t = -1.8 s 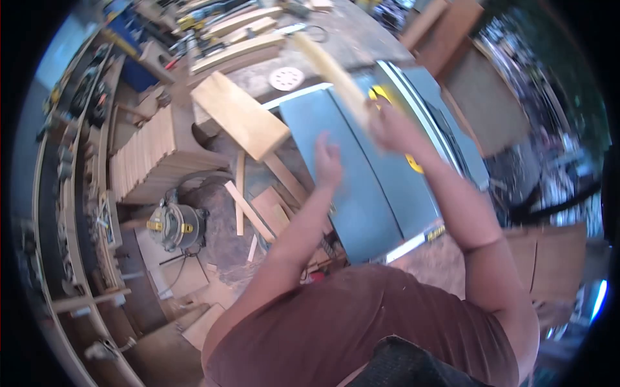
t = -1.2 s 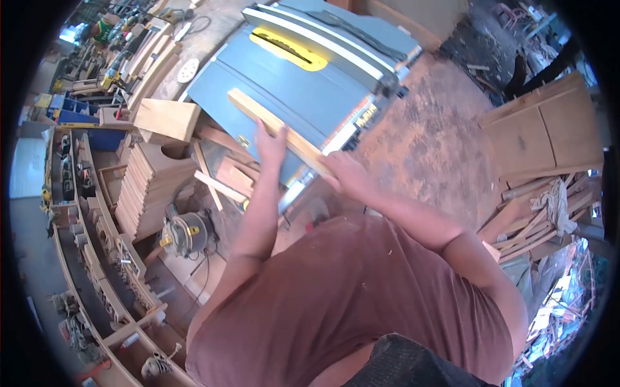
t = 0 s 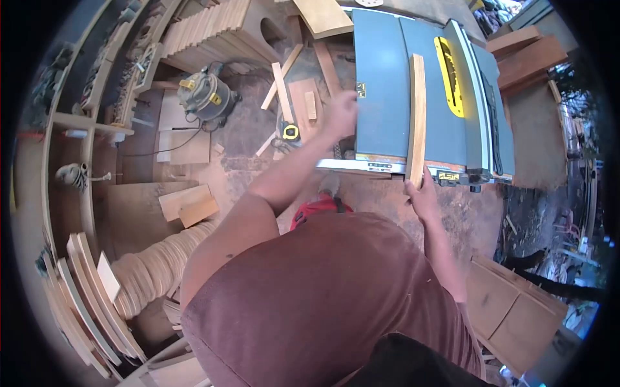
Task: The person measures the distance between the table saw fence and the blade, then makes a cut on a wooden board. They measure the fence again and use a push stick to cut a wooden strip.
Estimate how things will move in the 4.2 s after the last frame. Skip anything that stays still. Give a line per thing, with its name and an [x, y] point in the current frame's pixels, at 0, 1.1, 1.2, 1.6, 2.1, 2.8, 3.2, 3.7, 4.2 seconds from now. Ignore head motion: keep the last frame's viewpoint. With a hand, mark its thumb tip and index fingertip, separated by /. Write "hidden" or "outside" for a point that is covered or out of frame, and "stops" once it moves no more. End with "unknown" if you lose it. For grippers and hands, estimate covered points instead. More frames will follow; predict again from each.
light wooden strip: [418, 121] [510, 151] [507, 146] stops
yellow and black tape measure: [290, 133] [338, 93] [365, 99] [451, 138] [370, 113] [371, 60] [372, 55] stops
silver table saw fence: [472, 97] [472, 97] [472, 97] [472, 97] [472, 97] [472, 97] [460, 111] stops
left hand: [358, 104]/[358, 92] [324, 68]/[342, 73] [356, 77]/[369, 84] [447, 147]/[447, 136] [377, 112]/[374, 115] [395, 68]/[379, 68] stops
right hand: [406, 180]/[421, 162] [505, 198]/[512, 187] [506, 193]/[513, 181] [474, 145]/[475, 135] [480, 120]/[476, 120] [440, 181]/[446, 179] [445, 187]/[448, 183] [456, 193]/[454, 191] [470, 190]/[471, 187]

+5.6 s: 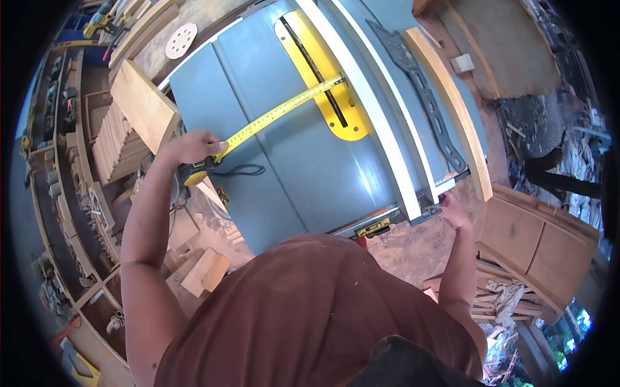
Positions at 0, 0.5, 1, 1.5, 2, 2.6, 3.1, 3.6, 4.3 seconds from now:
right hand: [438, 203]/[432, 184] [421, 195]/[427, 181] [425, 192]/[428, 183] stops

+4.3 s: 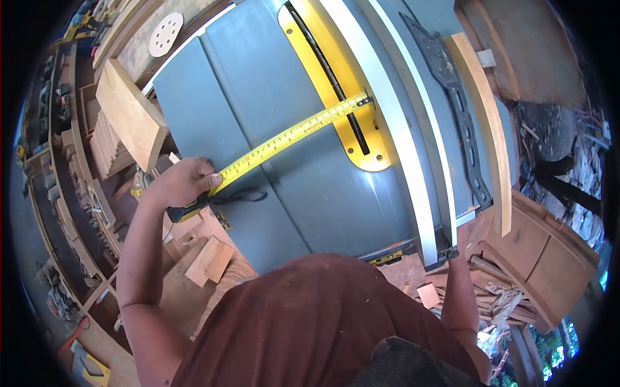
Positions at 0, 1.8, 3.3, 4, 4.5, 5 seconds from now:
yellow and black tape measure: [187, 207] [191, 203] [190, 206] [187, 269] [228, 223] [252, 210]
left hand: [219, 176]/[209, 183] [219, 177]/[212, 182] [219, 176]/[210, 181] [183, 221]/[193, 228] [221, 196]/[230, 196] [222, 190]/[224, 184]

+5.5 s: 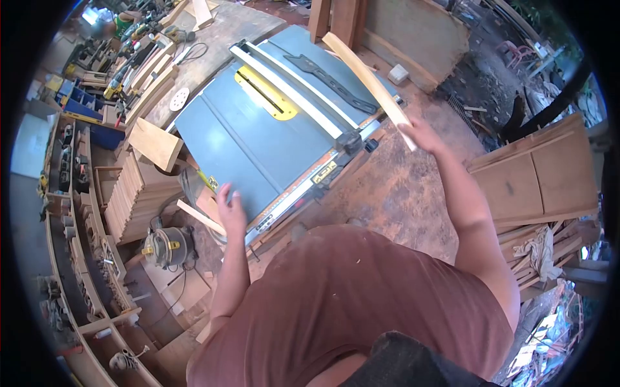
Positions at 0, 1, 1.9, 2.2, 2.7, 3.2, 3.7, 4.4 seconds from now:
light wooden strip: [374, 87] [341, 155] [335, 147] [334, 151] [338, 171] [347, 167] [343, 155] [341, 163]
left hand: [236, 190]/[229, 182] [337, 162]/[310, 135] [330, 150]/[303, 128] [331, 150]/[305, 131] [344, 181]/[347, 173] [341, 175]/[319, 160] [343, 160]/[308, 136] [347, 178]/[343, 170]
right hand: [400, 125]/[401, 125] [381, 215]/[383, 194] [376, 205]/[376, 188] [380, 208]/[376, 192] [390, 237]/[387, 216] [390, 227]/[395, 210] [385, 214]/[383, 201] [390, 236]/[391, 223]

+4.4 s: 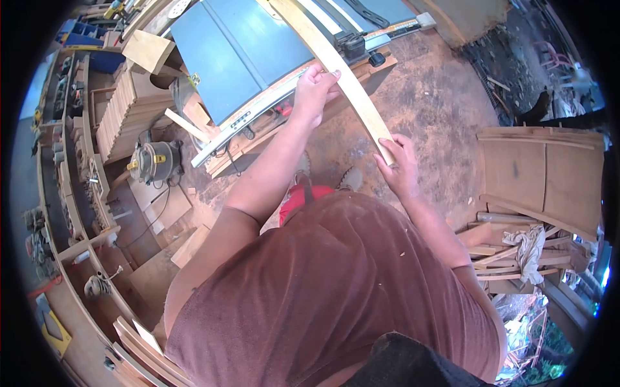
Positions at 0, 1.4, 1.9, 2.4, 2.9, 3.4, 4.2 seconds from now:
light wooden strip: [339, 71] [331, 53] [337, 60] [331, 52] [330, 53] [325, 47] [307, 29]
right hand: [380, 153]/[383, 135] [379, 116]/[377, 106] [288, 118]/[286, 110] [267, 110]/[265, 107] [386, 120]/[400, 97] [375, 108]/[354, 81] [354, 76]/[340, 61]

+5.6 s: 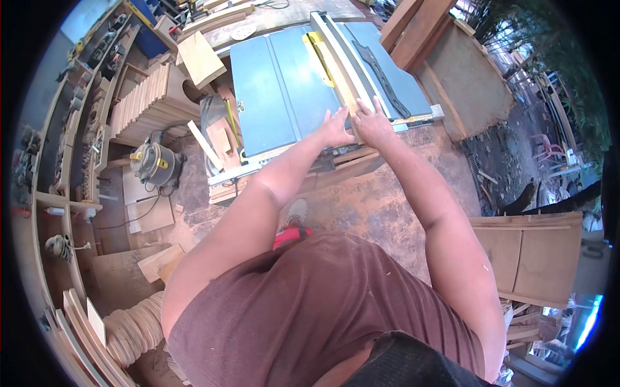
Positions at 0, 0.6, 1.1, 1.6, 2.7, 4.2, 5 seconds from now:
light wooden strip: [342, 85] [340, 79] [341, 79] [340, 76] [312, 68] [300, 46] [295, 40]
black plastic push stick: [382, 77] [382, 77] [379, 72] [396, 144] [367, 124] [353, 92] [344, 78]
left hand: [356, 137]/[344, 104] [364, 138]/[343, 99] [359, 129]/[341, 95] [359, 123]/[341, 93] [324, 170]/[331, 143] [299, 194]/[303, 185] [293, 158]/[307, 161]
right hand: [362, 123]/[359, 114] [363, 122]/[356, 105] [392, 103]/[397, 92] [427, 196]/[428, 170] [402, 164]/[393, 136] [388, 121]/[375, 97] [376, 104]/[365, 82]

